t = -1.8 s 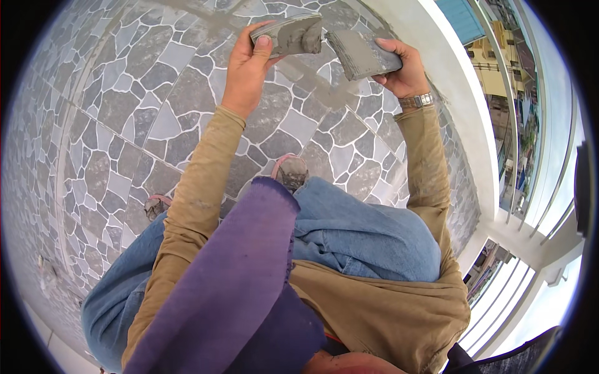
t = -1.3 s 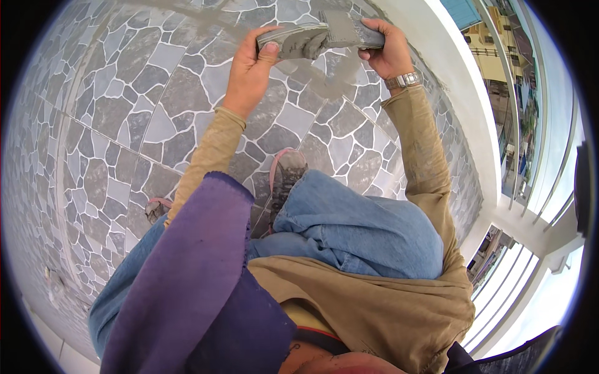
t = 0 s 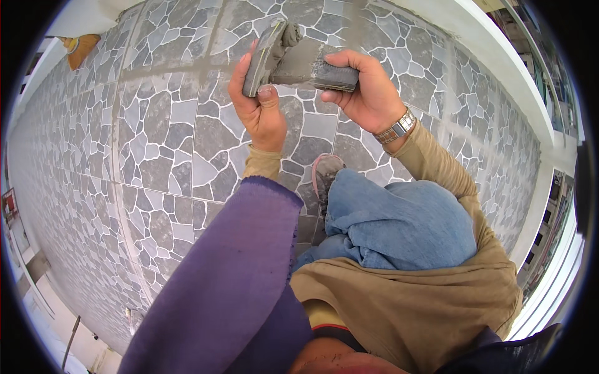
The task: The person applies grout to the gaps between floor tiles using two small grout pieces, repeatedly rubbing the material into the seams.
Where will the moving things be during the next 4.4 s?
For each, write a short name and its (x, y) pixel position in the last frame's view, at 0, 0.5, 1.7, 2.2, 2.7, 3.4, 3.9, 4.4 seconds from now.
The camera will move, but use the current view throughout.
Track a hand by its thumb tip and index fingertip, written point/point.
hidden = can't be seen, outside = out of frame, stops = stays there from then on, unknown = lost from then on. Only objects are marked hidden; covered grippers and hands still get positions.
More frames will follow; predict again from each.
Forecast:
grout-covered flat scraper: (267, 56) (301, 71) hidden hidden (154, 78) (56, 191) (64, 189) (60, 183)
dark-handled grout scraper: (316, 67) (357, 68) (356, 99) (400, 97) (387, 88) (373, 89) (392, 113) (420, 117)
left hand: (264, 82)/(233, 58) (292, 101)/(286, 91) (169, 254)/(164, 284) (161, 373)/outside (138, 85)/(162, 74) (56, 204)/(60, 188) (62, 197)/(66, 187) (58, 193)/(62, 182)
right hand: (335, 55)/(324, 60) (371, 54)/(359, 64) (368, 94)/(363, 95) (409, 100)/(408, 97) (395, 94)/(392, 87) (379, 110)/(372, 90) (403, 128)/(398, 104) (422, 135)/(424, 112)

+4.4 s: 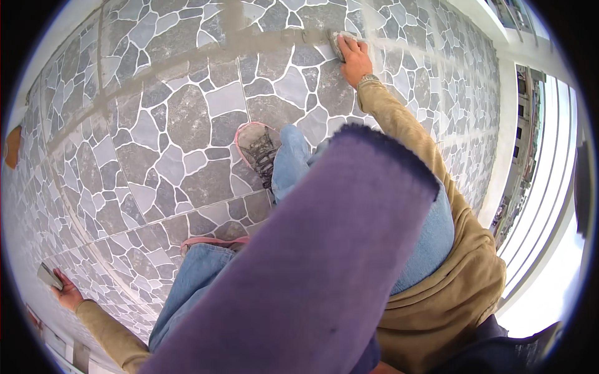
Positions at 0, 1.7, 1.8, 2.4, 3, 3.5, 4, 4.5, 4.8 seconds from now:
grout-covered flat scraper: (50, 277) (30, 232) (31, 233) (57, 162) (100, 139) (75, 244) (95, 303) (107, 254) (129, 195)
dark-handled grout scraper: (337, 45) (379, 39) (379, 38) (269, 28) (56, 56) (30, 273) (104, 335) (82, 171) (87, 168)
left hand: (52, 286)/(51, 274) (31, 240)/(32, 222) (33, 243)/(34, 226) (48, 181)/(54, 171) (89, 158)/(93, 142) (78, 257)/(74, 243) (92, 306)/(86, 292) (106, 272)/(101, 254) (117, 213)/(119, 192)
right hand: (346, 63)/(339, 38) (379, 46)/(383, 42) (378, 45)/(382, 41) (271, 31)/(281, 31) (69, 42)/(60, 46) unknown

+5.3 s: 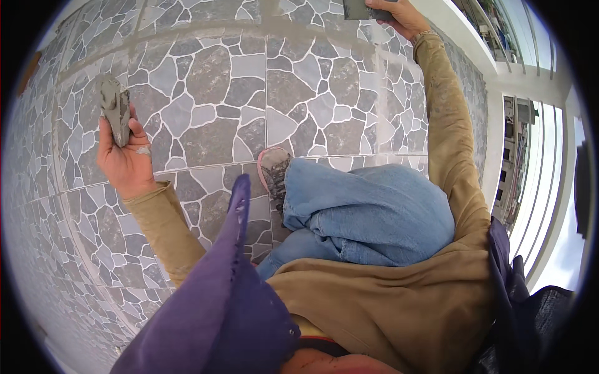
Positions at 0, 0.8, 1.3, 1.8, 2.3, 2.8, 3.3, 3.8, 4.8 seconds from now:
grout-covered flat scraper: (114, 109) (126, 125) (130, 118) (121, 123) (166, 102) (153, 79) (222, 89) (197, 90) (166, 104)
dark-handled grout scraper: (366, 8) (387, 52) (308, 40) (294, 22) outside (227, 3) (327, 21) (315, 40) (331, 36)
left hand: (104, 122)/(115, 101) (115, 139)/(122, 119) (117, 138)/(124, 118) (110, 139)/(118, 118) (151, 113)/(160, 100) (139, 97)/(149, 84) (205, 96)/(214, 88) (184, 96)/(194, 87) (155, 114)/(164, 100)
right hand: (375, 3)/(372, 2) (385, 51)/(389, 49) (302, 26)/(307, 27) (261, 3)/(260, 6) outside (240, 4)/outside (333, 25)/(327, 14) (327, 52)/(317, 39) (351, 37)/(326, 36)

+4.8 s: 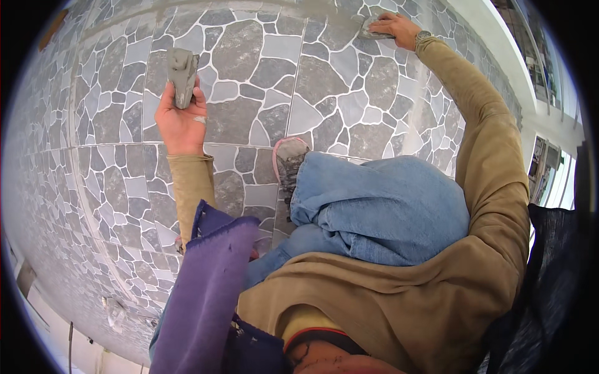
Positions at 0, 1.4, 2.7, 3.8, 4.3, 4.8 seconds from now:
grout-covered flat scraper: (183, 77) (179, 76) (190, 71) (171, 114) (173, 102) (136, 151)
dark-handled grout scraper: (376, 28) (408, 34) (421, 33) outside (183, 61) (178, 90)
left hand: (170, 86)/(181, 72) (169, 82)/(180, 69) (169, 81)/(180, 69) (153, 126)/(161, 113) (152, 105)/(165, 95) (126, 159)/(133, 149)
right hand: (398, 34)/(370, 27) (416, 48)/(412, 33) (428, 20)/(425, 17) outside (217, 41)/(169, 62) (189, 77)/(169, 86)

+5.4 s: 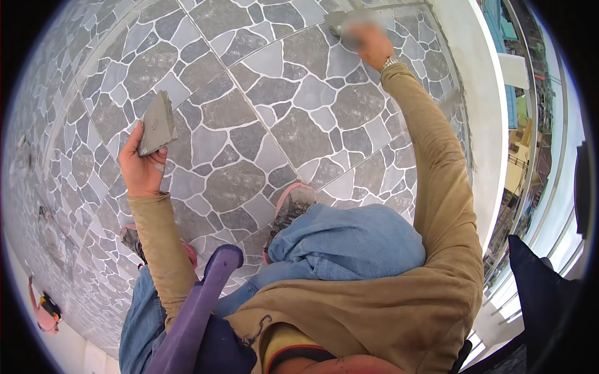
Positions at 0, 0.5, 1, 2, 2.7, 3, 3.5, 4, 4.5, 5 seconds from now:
grout-covered flat scraper: (157, 123) (155, 105) (142, 113) (134, 104) (127, 99) (119, 114) (104, 119) (115, 114) (99, 105) (93, 55)
dark-handled grout scraper: (343, 26) (326, 39) (332, 31) (326, 8) (371, 6) (357, 13) (247, 49) (301, 64) (325, 21) (308, 51)
left hand: (138, 125)/(150, 116) (137, 106)/(152, 97) (126, 112)/(139, 102) (112, 116)/(123, 103) (108, 113)/(120, 99) (104, 125)/(113, 110) (95, 126)/(104, 111) (97, 126)/(108, 111) (86, 112)/(95, 98) (76, 58)/(91, 47)
right hand: (362, 40)/(348, 24) (343, 52)/(324, 30) (343, 40)/(337, 29) (322, 15)/(320, 11) (366, 6)/(370, 1) (350, 5)/(357, 5) (264, 45)/(269, 36) (319, 67)/(303, 51) (328, 24)/(336, 21) (305, 55)/(316, 49)

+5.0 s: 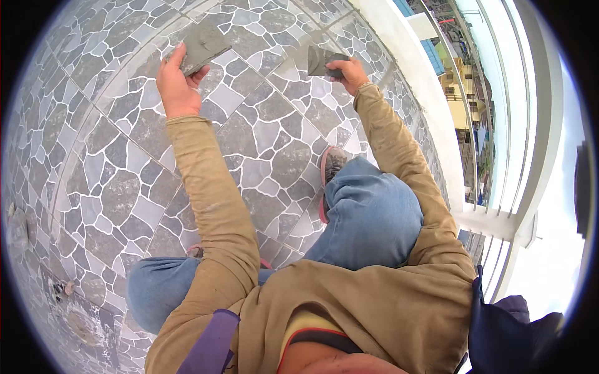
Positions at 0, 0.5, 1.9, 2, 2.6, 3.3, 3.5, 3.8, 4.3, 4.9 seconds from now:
grout-covered flat scraper: (200, 49) hidden (227, 96) (227, 95) (202, 99) (200, 88) (207, 88) (240, 99) (241, 87) (254, 83)
dark-handled grout scraper: (326, 63) (352, 44) (324, 30) (328, 31) (328, 31) (292, 56) (277, 69) (287, 53) (272, 79) (304, 37)
left hand: (183, 45)/(189, 43) (463, 123)/(461, 99) (220, 86)/(214, 88) (217, 87)/(212, 89) (188, 94)/(188, 95) (181, 88)/(185, 87) (188, 88)/(193, 86) (224, 96)/(232, 94) (226, 87)/(233, 81) (235, 85)/(249, 79)
right hand: (327, 65)/(328, 61) (347, 42)/(350, 40) (330, 40)/(324, 31) (333, 39)/(328, 29) (333, 33)/(333, 30) (298, 57)/(297, 53) (287, 71)/(283, 66) (292, 65)/(285, 50) (288, 85)/(272, 73) (322, 41)/(308, 35)

